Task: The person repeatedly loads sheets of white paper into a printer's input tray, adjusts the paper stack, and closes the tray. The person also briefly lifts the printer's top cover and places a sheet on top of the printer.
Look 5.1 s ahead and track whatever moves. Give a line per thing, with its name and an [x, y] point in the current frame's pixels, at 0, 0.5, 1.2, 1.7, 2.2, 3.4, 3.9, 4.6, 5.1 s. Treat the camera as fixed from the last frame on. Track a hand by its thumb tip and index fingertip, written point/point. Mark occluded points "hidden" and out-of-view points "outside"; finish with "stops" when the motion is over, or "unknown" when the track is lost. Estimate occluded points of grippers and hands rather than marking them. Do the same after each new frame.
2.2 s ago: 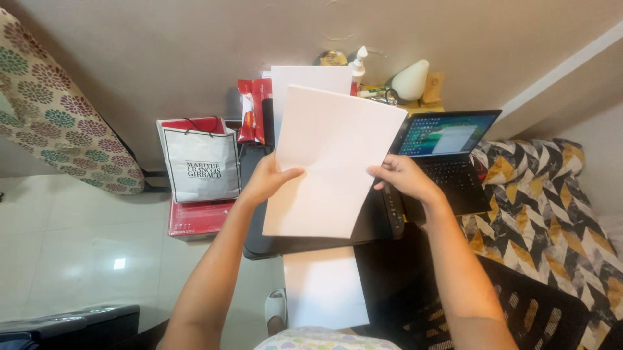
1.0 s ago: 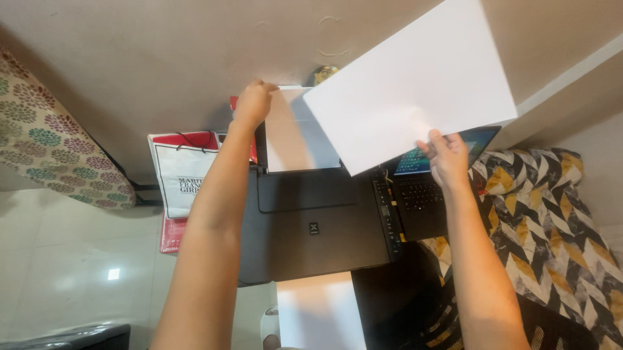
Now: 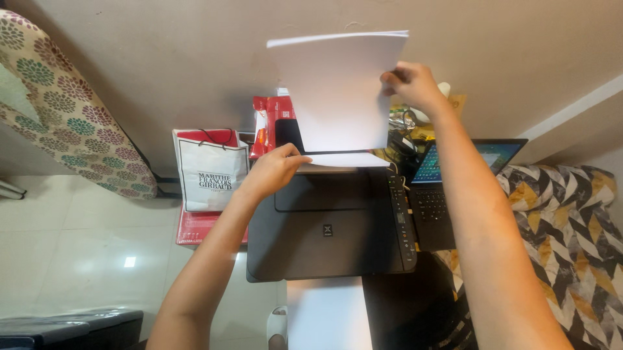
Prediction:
stack of white paper: [341, 92] [315, 122] [313, 126] [308, 121] [324, 111] [306, 116] [314, 118] [314, 115] [320, 112]
stack of white paper: [343, 161] [339, 163] [337, 166] [337, 160] [327, 147] [323, 144] stops
left hand: [295, 164]/[308, 159] [294, 163]/[305, 158] [291, 168]/[301, 161] [291, 162]/[300, 155] [294, 138]/[300, 132] stops
right hand: [382, 75]/[381, 75] [350, 98]/[346, 99] [343, 105]/[341, 105] [345, 109]/[346, 113] [361, 114]/[359, 112] [339, 107]/[339, 111] [349, 112]/[346, 111] [351, 112]/[349, 111] [356, 112]/[352, 107]

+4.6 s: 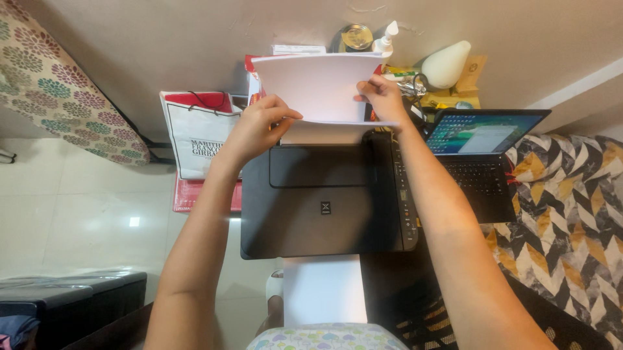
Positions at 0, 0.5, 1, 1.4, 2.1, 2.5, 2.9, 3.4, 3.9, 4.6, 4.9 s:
stack of white paper: [316, 87] [324, 84] [329, 86] [329, 76] hidden hidden hidden hidden hidden hidden hidden
stack of white paper: [329, 131] [327, 131] [325, 129] [326, 122] [327, 92] [330, 92] [327, 95] [326, 131] stops
stack of white paper: [324, 291] [324, 291] [324, 291] [324, 291] [324, 291] [324, 291] [324, 291] [324, 291] [330, 291] [333, 283] [337, 310]
left hand: [291, 122]/[299, 117] [293, 122]/[301, 116] [289, 116]/[296, 110] [289, 102]/[295, 97] [284, 107]/[277, 82] [293, 111]/[280, 87] [291, 114]/[270, 86] [244, 224]/[247, 209] [306, 299]/[316, 285] [322, 294]/[335, 282] [310, 301]/[321, 293]
right hand: [360, 85]/[357, 83] [365, 85]/[361, 79] [364, 108]/[359, 103] [371, 114]/[367, 106] [366, 110]/[376, 90] [358, 115]/[372, 93] [368, 112]/[384, 90] [433, 245]/[425, 233] [357, 286]/[371, 273] [374, 278]/[370, 259] [392, 275]/[390, 254]

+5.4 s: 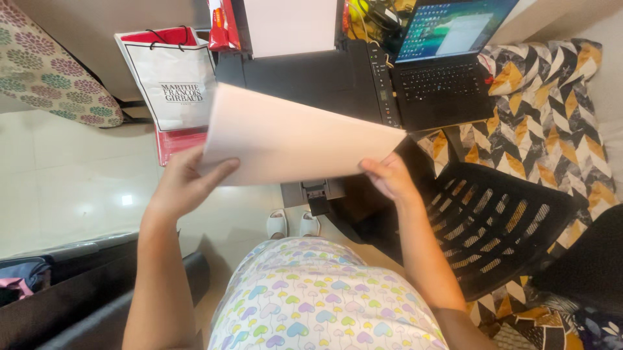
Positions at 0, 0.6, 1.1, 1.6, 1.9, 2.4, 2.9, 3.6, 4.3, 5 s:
stack of white paper: [297, 139] [303, 121] [297, 108] [292, 111] [292, 110] [288, 102] [288, 102] hidden hidden hidden
white paper sheet: hidden [311, 185] [311, 185] [311, 185] [320, 194] [321, 172] [295, 153] [279, 105] [292, 109] [292, 111]
left hand: [235, 165]/[236, 150] [247, 132]/[240, 126] [238, 125]/[234, 114] [242, 121]/[223, 100] [243, 126]/[225, 95] [312, 198]/[316, 178] [252, 167]/[253, 158] [235, 117]/[224, 104] [247, 120]/[226, 87] [316, 227]/[322, 198]
right hand: [366, 163]/[364, 153] [360, 126]/[361, 115] [363, 124]/[365, 115] [361, 184]/[363, 175] [347, 208]/[351, 193] [347, 173]/[338, 168] [392, 156]/[384, 148] [377, 164]/[372, 156] [363, 178]/[372, 167] [345, 196]/[353, 183]

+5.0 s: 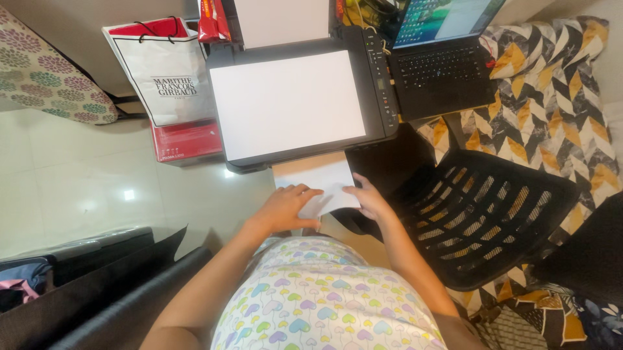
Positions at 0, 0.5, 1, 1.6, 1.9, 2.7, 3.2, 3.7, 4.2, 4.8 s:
stack of white paper: hidden hidden hidden hidden [271, 101] [290, 86] [289, 104] [286, 98] [278, 108] [300, 63]
white paper sheet: [315, 185] [325, 171] [279, 86] [284, 102] hidden hidden hidden hidden hidden hidden
left hand: [315, 222]/[321, 192] [295, 185]/[302, 179] [214, 104]/[202, 84] [231, 117]/[196, 101] [216, 115]/[216, 110] [223, 118]/[224, 106] [231, 114]/[227, 104] [231, 112]/[230, 101] [238, 102]/[239, 90] [264, 98]/[259, 80]
right hand: [345, 190]/[353, 175] [377, 161]/[371, 157] [397, 142]/[389, 136] [354, 102]/[368, 88] [330, 110]/[344, 89] [360, 98]/[363, 86] [351, 108]/[356, 96] [347, 112]/[348, 103] [348, 114]/[349, 109] [353, 93]/[355, 84]

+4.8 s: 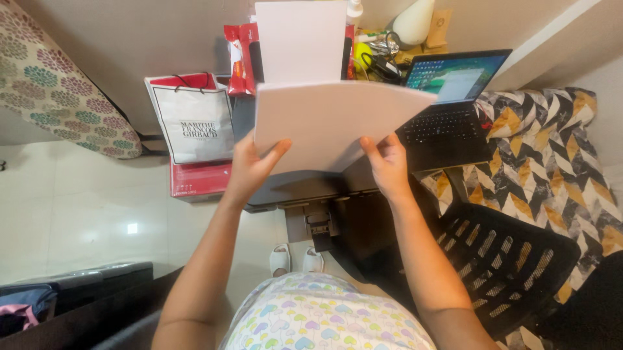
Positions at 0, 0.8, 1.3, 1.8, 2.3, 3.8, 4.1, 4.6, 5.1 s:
stack of white paper: [329, 126] [343, 97] [374, 19] [298, 39] [310, 45] [311, 52] [312, 55] [312, 54] [312, 59]
left hand: [288, 144]/[284, 129] [294, 92]/[294, 84] [268, 38]/[263, 22] [264, 52]/[257, 43] [270, 57]/[268, 55] [285, 72]/[266, 50] [279, 61]/[253, 39] [273, 36]/[255, 2] [269, 32]/[276, 8]
right hand: [364, 141]/[366, 134] [389, 112]/[386, 117] [410, 39]/[409, 43] [340, 26]/[342, 28] [348, 46]/[348, 46] [339, 78]/[351, 62] [351, 64]/[364, 48] [352, 35]/outside [354, 36]/[367, 9]

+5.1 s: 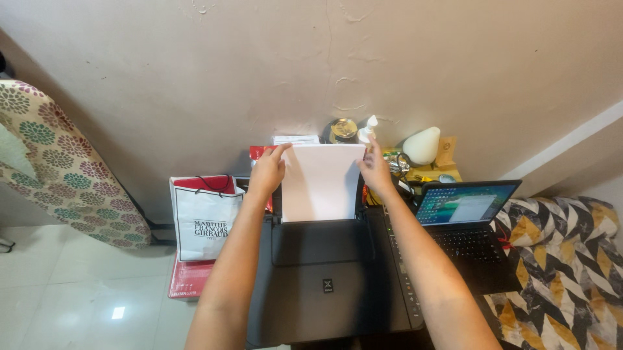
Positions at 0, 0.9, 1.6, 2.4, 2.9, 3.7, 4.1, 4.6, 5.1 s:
stack of white paper: [320, 182] [322, 178] [322, 179] [320, 173] [318, 167] [318, 164] [317, 164] [312, 167] [312, 167]
left hand: [281, 161]/[288, 143] [285, 162]/[282, 156] [289, 154]/[288, 151] [288, 181]/[272, 167] [283, 185]/[280, 178] [286, 195]/[278, 181] [282, 188]/[275, 177] [240, 256]/[237, 238] [262, 334]/[248, 314]
right hand: [358, 161]/[370, 139] [359, 161]/[360, 154] [359, 164]/[363, 158] [356, 182]/[362, 173] [355, 186]/[357, 180] [353, 194]/[353, 178] [354, 194]/[361, 176] [404, 242]/[407, 224] [397, 320]/[395, 306]

